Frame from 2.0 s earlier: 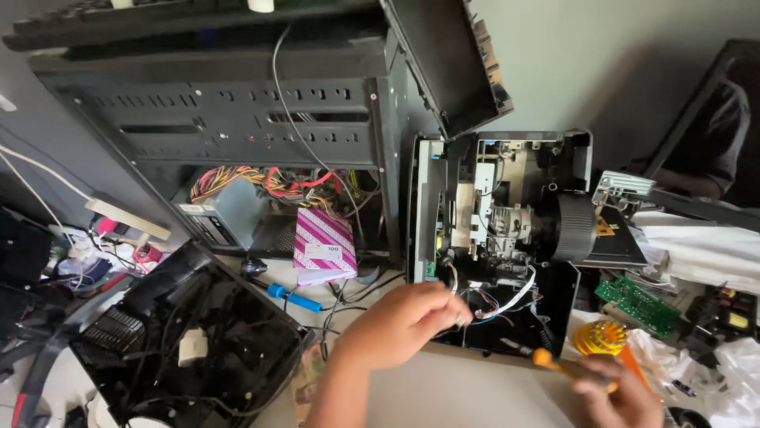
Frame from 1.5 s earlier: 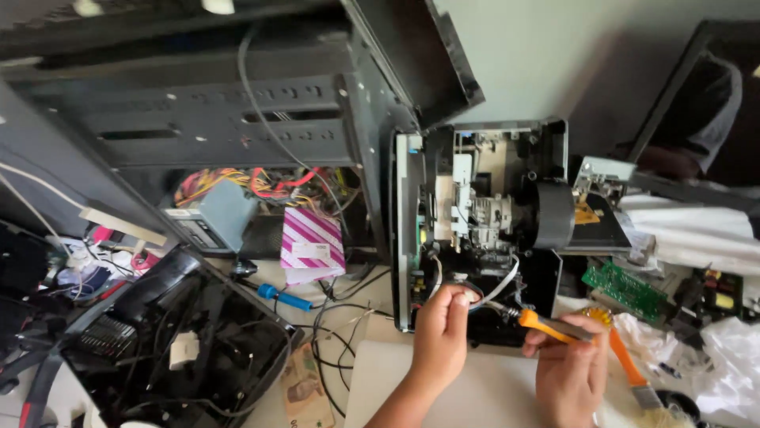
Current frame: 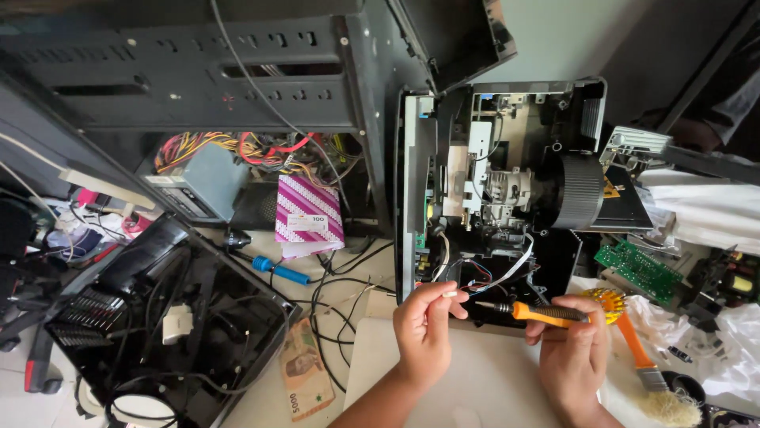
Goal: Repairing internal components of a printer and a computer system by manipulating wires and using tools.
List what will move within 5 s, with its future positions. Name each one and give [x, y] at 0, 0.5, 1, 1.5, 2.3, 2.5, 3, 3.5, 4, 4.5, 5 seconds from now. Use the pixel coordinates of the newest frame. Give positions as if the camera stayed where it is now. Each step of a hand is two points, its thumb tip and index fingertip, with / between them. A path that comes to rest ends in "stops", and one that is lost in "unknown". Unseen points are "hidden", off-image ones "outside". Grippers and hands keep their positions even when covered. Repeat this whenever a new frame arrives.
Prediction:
orange and black screwdriver: [534, 313] [533, 312] [529, 312] [529, 315] [542, 312] [555, 313] [547, 302] [536, 296] [524, 317] [516, 327] [517, 328]
red wire with white connector: hidden hidden hidden hidden hidden hidden [431, 302] [431, 302] [456, 302] [441, 304] [436, 305]
left hand: [441, 297]/[453, 288] [454, 293]/[462, 274] [457, 299]/[471, 288] [455, 298]/[469, 287] [453, 311]/[467, 298] [474, 318]/[481, 317] [476, 325]/[490, 315] [498, 345]/[510, 333] [465, 308]/[456, 291] [461, 303]/[443, 281] [465, 308]/[437, 277]
right hand: [591, 326]/[560, 305] [589, 332]/[561, 306] [585, 328]/[556, 306] [585, 328]/[555, 307] [593, 325]/[574, 310] [595, 346]/[589, 323] [557, 327]/[575, 321] [543, 318]/[558, 313] [546, 342]/[550, 325] [541, 348]/[541, 331] [544, 348]/[542, 332]

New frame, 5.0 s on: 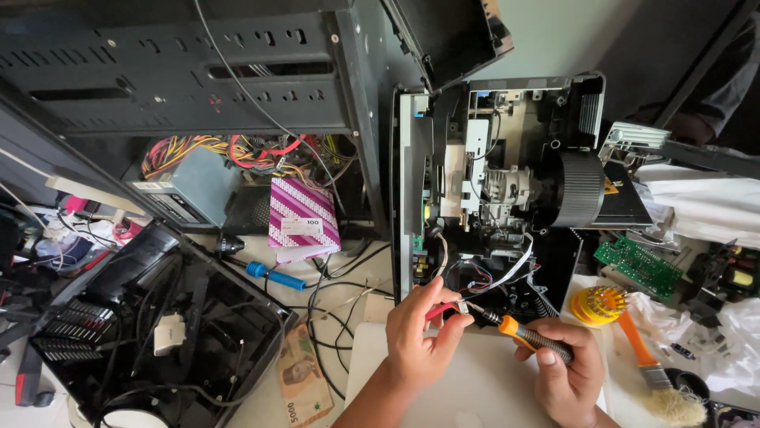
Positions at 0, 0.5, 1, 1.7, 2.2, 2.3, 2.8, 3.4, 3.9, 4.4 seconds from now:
orange and black screwdriver: [519, 332] [542, 323] [545, 325] [536, 329] [536, 331] [535, 330] [545, 344] [546, 383] [543, 381] [541, 379]
red wire with white connector: [437, 310] [444, 323] [450, 328] [455, 315] [455, 315] [455, 315] [470, 306] [454, 330] stops
left hand: [467, 312]/[437, 281] [474, 322]/[470, 317] [481, 326]/[482, 319] [370, 306]/[402, 297] [401, 377]/[376, 389] [435, 370]/[423, 369] [504, 334]/[484, 315] [486, 359]/[481, 343] [485, 347]/[483, 333] [484, 345]/[484, 334]
right hand: [548, 351]/[545, 335] [541, 343]/[574, 333] [535, 353]/[551, 347] [521, 356]/[533, 345] [523, 361]/[538, 349] [525, 361]/[539, 350] [551, 378]/[563, 343] [563, 417]/[567, 388] [577, 422]/[565, 384] [574, 424]/[561, 383]

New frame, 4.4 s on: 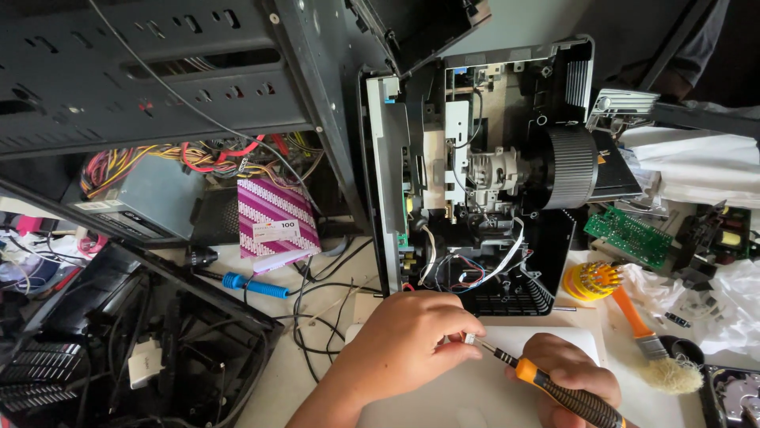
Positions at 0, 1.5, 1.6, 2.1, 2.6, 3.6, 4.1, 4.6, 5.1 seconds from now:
orange and black screwdriver: [540, 378] [529, 357] [511, 364] [465, 356] [468, 344] [473, 324] stops
red wire with white connector: [446, 339] [426, 311] [411, 304] [458, 322] [426, 314] [430, 314] [429, 310] [430, 314] [428, 308]
left hand: [479, 350]/[477, 338] [450, 318]/[440, 312] [436, 309]/[425, 306] [482, 325]/[476, 329] [489, 353]/[486, 358] [496, 360]/[482, 356] [498, 359]/[486, 360] stops
right hand: [579, 427]/[562, 382] [525, 396]/[538, 376] [522, 414]/[505, 379] [480, 382]/[472, 371] [508, 349]/[505, 361] [502, 353]/[505, 374] [507, 362]/[518, 381] [506, 368]/[510, 383] [505, 366]/[506, 381]

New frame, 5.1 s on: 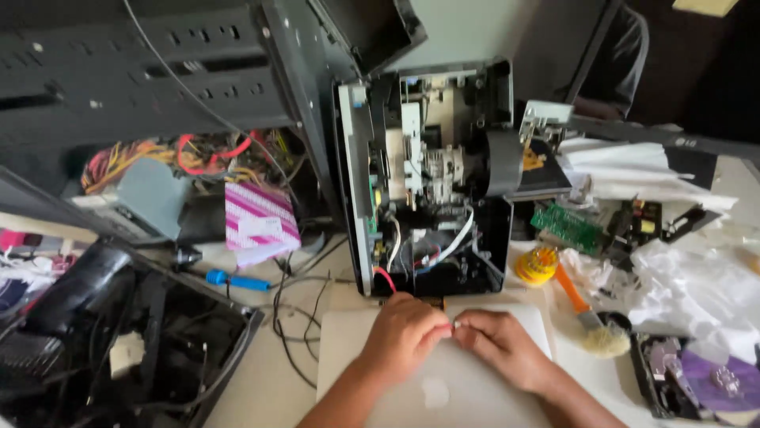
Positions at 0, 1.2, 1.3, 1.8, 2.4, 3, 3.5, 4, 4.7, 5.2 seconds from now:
red wire with white connector: [391, 285] [392, 290] [391, 286] [392, 289] [431, 328] [436, 325] [425, 326] [392, 280] stops
left hand: [451, 329]/[441, 332] [447, 325]/[436, 334] [446, 320]/[436, 329] [446, 322]/[444, 319] [458, 325]/[444, 318] [457, 318]/[446, 319] [447, 325]/[438, 323] [453, 320]/[444, 329] [447, 311]/[441, 318] [446, 316]/[439, 326]
right hand: [458, 334]/[460, 349] [459, 318]/[464, 340] [461, 317]/[463, 338] [460, 316]/[465, 338] [460, 322]/[464, 335] [460, 326]/[460, 333] [456, 325]/[454, 333] [461, 326]/[471, 346] [465, 320]/[467, 336] [465, 323]/[465, 337]

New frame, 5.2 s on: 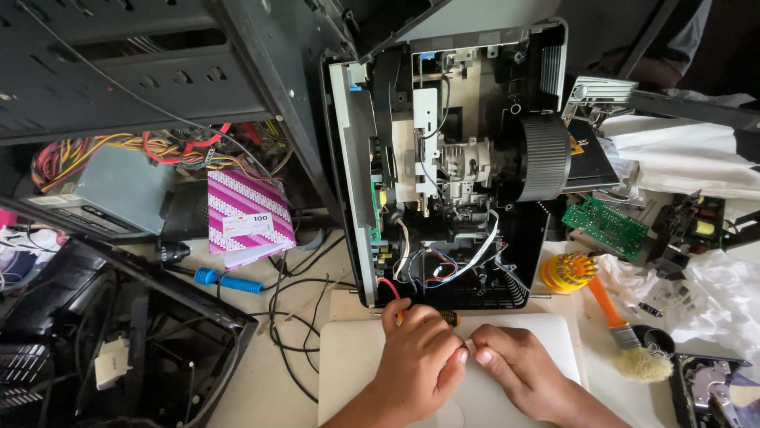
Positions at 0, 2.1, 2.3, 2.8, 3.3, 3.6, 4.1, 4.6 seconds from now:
red wire with white connector: [397, 295] [413, 331] [399, 302] [453, 336] [448, 340] [397, 299] stops
left hand: [460, 348]/[451, 356] outside/[503, 401] [496, 362]/[487, 325] [469, 336]/[467, 332] [463, 342]/[457, 345] [461, 336]/[450, 347] [466, 335]/[455, 342] [469, 331]/[453, 343]
right hand: [482, 352]/[480, 361] [477, 336]/[480, 349] [484, 338]/[475, 344] [491, 331]/[473, 327] [482, 342]/[472, 325] [480, 340]/[469, 327] [481, 341]/[466, 321] [482, 340]/[469, 320]

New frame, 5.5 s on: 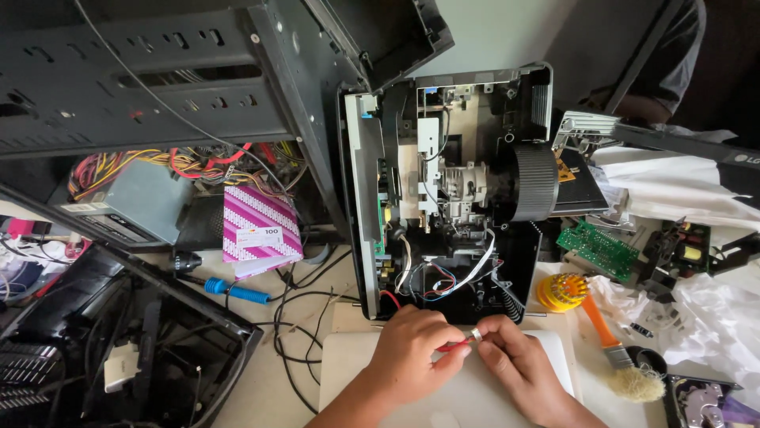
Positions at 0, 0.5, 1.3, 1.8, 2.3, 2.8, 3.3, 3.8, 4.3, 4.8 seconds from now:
red wire with white connector: [442, 347] [443, 349] [398, 310] [398, 312] [401, 314] [400, 311] [403, 312] [406, 306] [406, 306] [419, 326]
left hand: [465, 342]/[455, 349] [469, 344]/[454, 351] [432, 339]/[428, 343] [449, 350]/[453, 354] [464, 346]/[452, 352] [462, 349]/[457, 350] [464, 347]/[460, 353] [474, 343]/[465, 346] [476, 342]/[464, 342] [375, 288]/[380, 282]
right hand: [484, 345]/[477, 337] [478, 343]/[479, 342] [483, 351]/[473, 320] [478, 355]/[471, 320] [484, 349]/[477, 347] [484, 350]/[481, 350] [482, 344]/[481, 348] [484, 337]/[486, 338] [482, 347]/[472, 327] [479, 349]/[471, 321]

